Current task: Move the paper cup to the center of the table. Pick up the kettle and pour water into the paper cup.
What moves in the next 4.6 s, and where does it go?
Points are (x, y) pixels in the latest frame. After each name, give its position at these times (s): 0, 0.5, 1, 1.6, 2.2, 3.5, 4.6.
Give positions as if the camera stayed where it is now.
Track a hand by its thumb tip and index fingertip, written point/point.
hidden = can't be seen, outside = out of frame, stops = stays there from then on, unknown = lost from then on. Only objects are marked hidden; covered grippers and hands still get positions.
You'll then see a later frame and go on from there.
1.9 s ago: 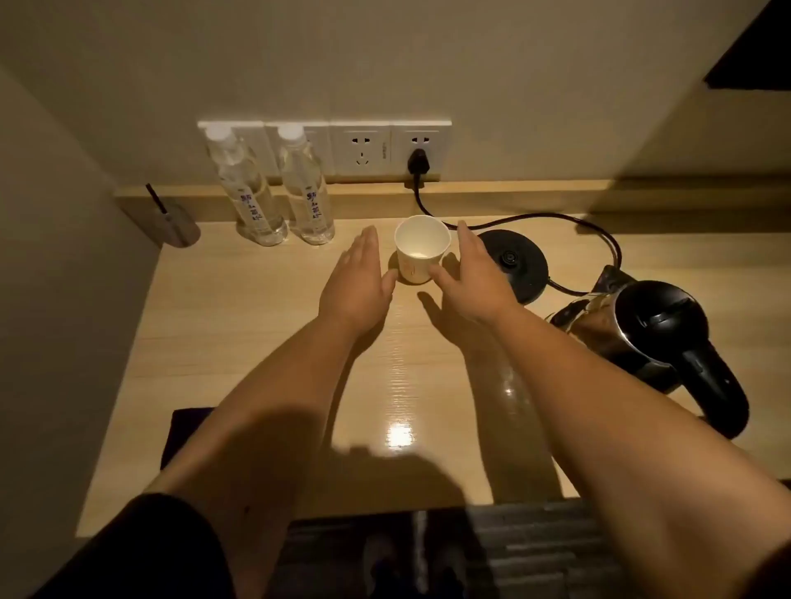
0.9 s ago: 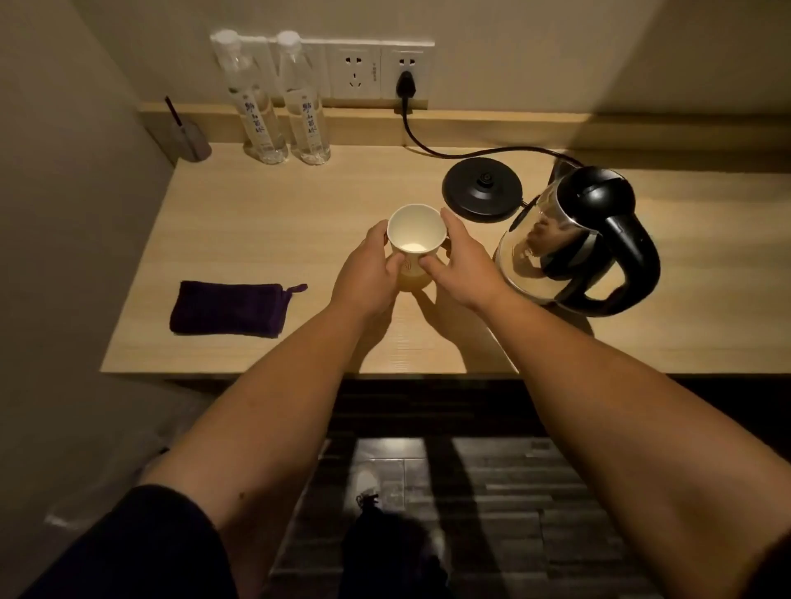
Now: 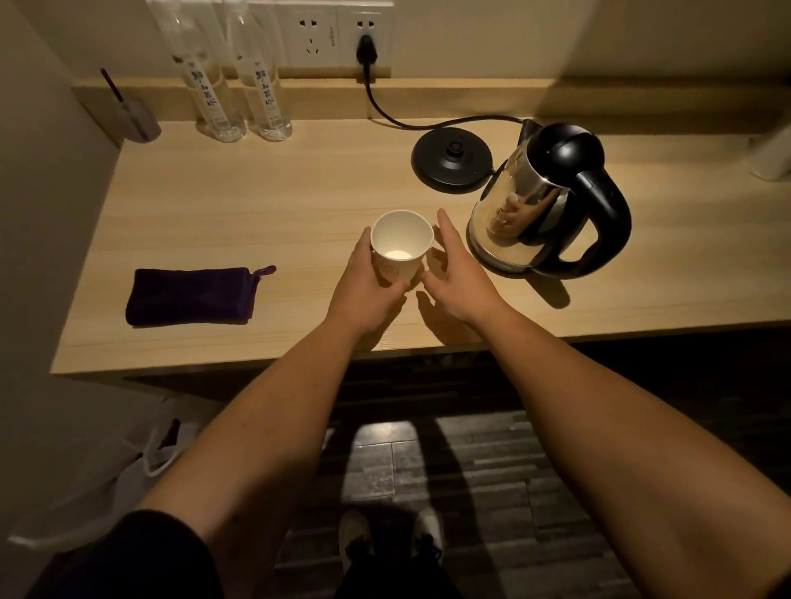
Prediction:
steel kettle with black handle: (544, 204) (544, 204) (543, 204) (514, 231) (513, 231) (519, 216) (519, 214)
right hand: (419, 271)/(442, 207) (551, 218)/(599, 153) (577, 214)/(593, 206) (556, 209)/(562, 180) (515, 207)/(513, 165) (476, 185)/(482, 154) (467, 184)/(474, 150)

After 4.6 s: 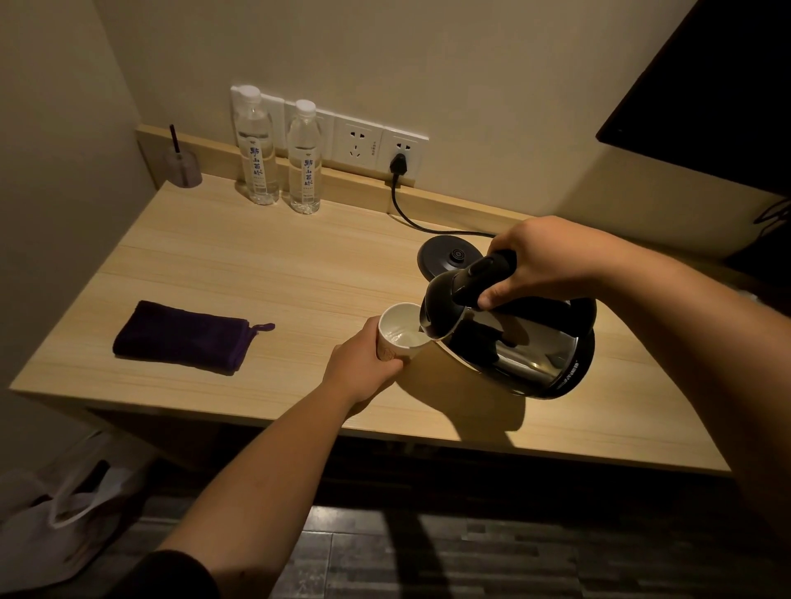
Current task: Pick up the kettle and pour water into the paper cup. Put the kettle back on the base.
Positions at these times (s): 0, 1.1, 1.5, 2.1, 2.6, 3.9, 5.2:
white paper cup: (403, 333) (405, 333) (404, 333) (403, 334) (404, 334) (375, 211) (377, 209)
steel kettle with black handle: (509, 330) (497, 345) (524, 332) (559, 330) (566, 329) (561, 312) (561, 312)
left hand: (403, 360)/(388, 317) (409, 360)/(390, 320) (414, 360)/(389, 318) (409, 359)/(389, 318) (409, 362)/(389, 316) (369, 227)/(362, 201) (367, 232)/(345, 205)
right hand: (473, 299)/(482, 273) (512, 322)/(518, 299) (580, 335)/(590, 320) (604, 341)/(619, 337) (615, 351)/(642, 327) (377, 228)/(386, 201) (398, 231)/(409, 198)

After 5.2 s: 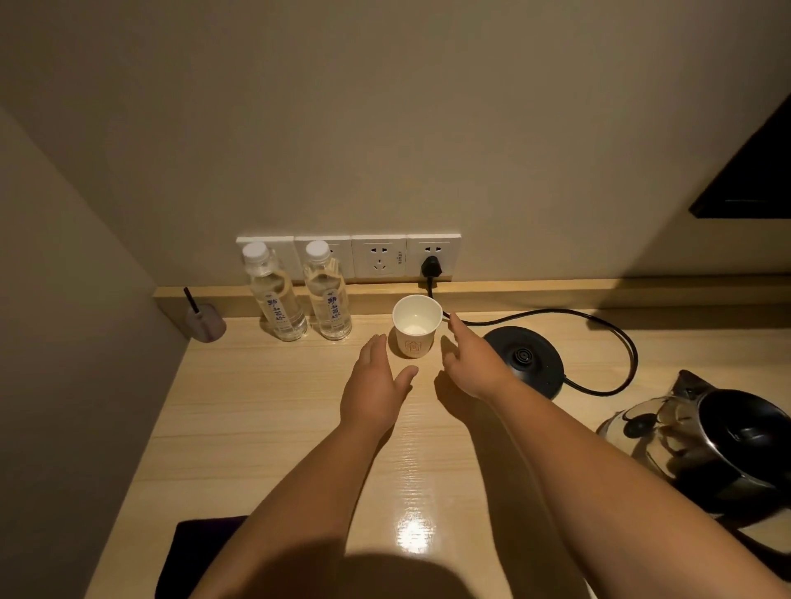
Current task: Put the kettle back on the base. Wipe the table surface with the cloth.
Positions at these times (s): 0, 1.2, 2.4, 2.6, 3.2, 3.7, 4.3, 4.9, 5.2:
steel kettle with black handle: (707, 451) (687, 454) (551, 336) (541, 331) (529, 328) (526, 328) (521, 336) stops
left hand: (412, 364)/(381, 333) (489, 511)/(450, 453) (487, 509)/(451, 454) (487, 509)/(452, 452) (481, 509)/(446, 463) (487, 508)/(450, 454) (495, 499)/(453, 442) (466, 547)/(411, 481) outside/(309, 552)
right hand: (448, 354)/(452, 308) outside (618, 358)/(645, 338) (606, 351)/(633, 333) (592, 348)/(615, 327) (591, 347)/(612, 326) (578, 416)/(587, 350) (518, 532)/(516, 452) (426, 581)/(421, 486)

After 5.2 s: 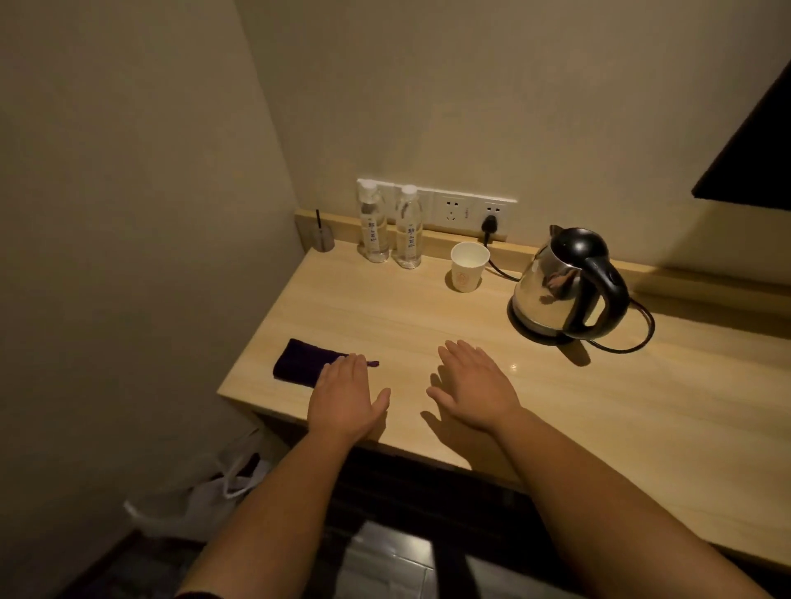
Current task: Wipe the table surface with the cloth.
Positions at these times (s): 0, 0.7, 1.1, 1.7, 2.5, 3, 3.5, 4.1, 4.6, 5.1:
folded purple cloth: (309, 366) (309, 366) (316, 375) (331, 327) (308, 373) (354, 358) (371, 280) (371, 444) (408, 277) (428, 336)
left hand: (387, 384)/(362, 358) (229, 386)/(204, 366) (237, 355)/(230, 362) (230, 351)/(240, 374) (228, 352)/(241, 376) (228, 351)/(239, 374) (228, 353)/(238, 375) (231, 352)/(238, 377) (273, 360)/(249, 351) (273, 360)/(247, 352)
right hand: (427, 385)/(438, 342) (275, 384)/(287, 350) (269, 404)/(292, 358) (318, 308)/(312, 308) (293, 393)/(282, 370) (342, 336)/(333, 339) (356, 295)/(355, 275) (344, 457)/(338, 433) (403, 291)/(398, 275) (418, 351)/(408, 329)

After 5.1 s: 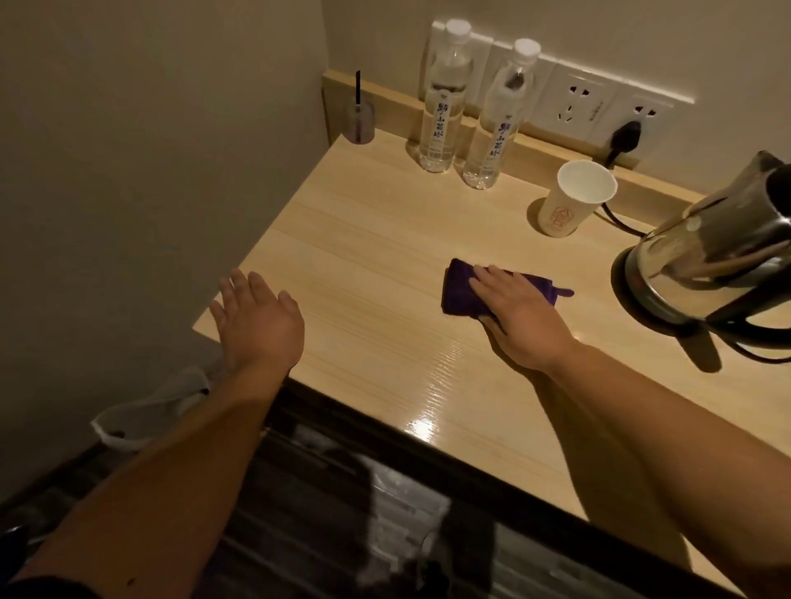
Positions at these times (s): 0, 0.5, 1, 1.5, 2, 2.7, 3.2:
folded purple cloth: (494, 291) (508, 478) (565, 271) (577, 423) outside (373, 471) (411, 288)
left hand: (278, 293)/(243, 275) (279, 294)/(243, 275) (286, 297)/(252, 282) (287, 297)/(252, 280) (348, 392)/(339, 336) (333, 431)/(346, 414) (343, 299)/(366, 286)
right hand: (483, 315)/(473, 280) (523, 494)/(513, 446) (557, 283)/(547, 245) (558, 454)/(548, 403) outside (412, 490)/(408, 445) (452, 319)/(450, 308)

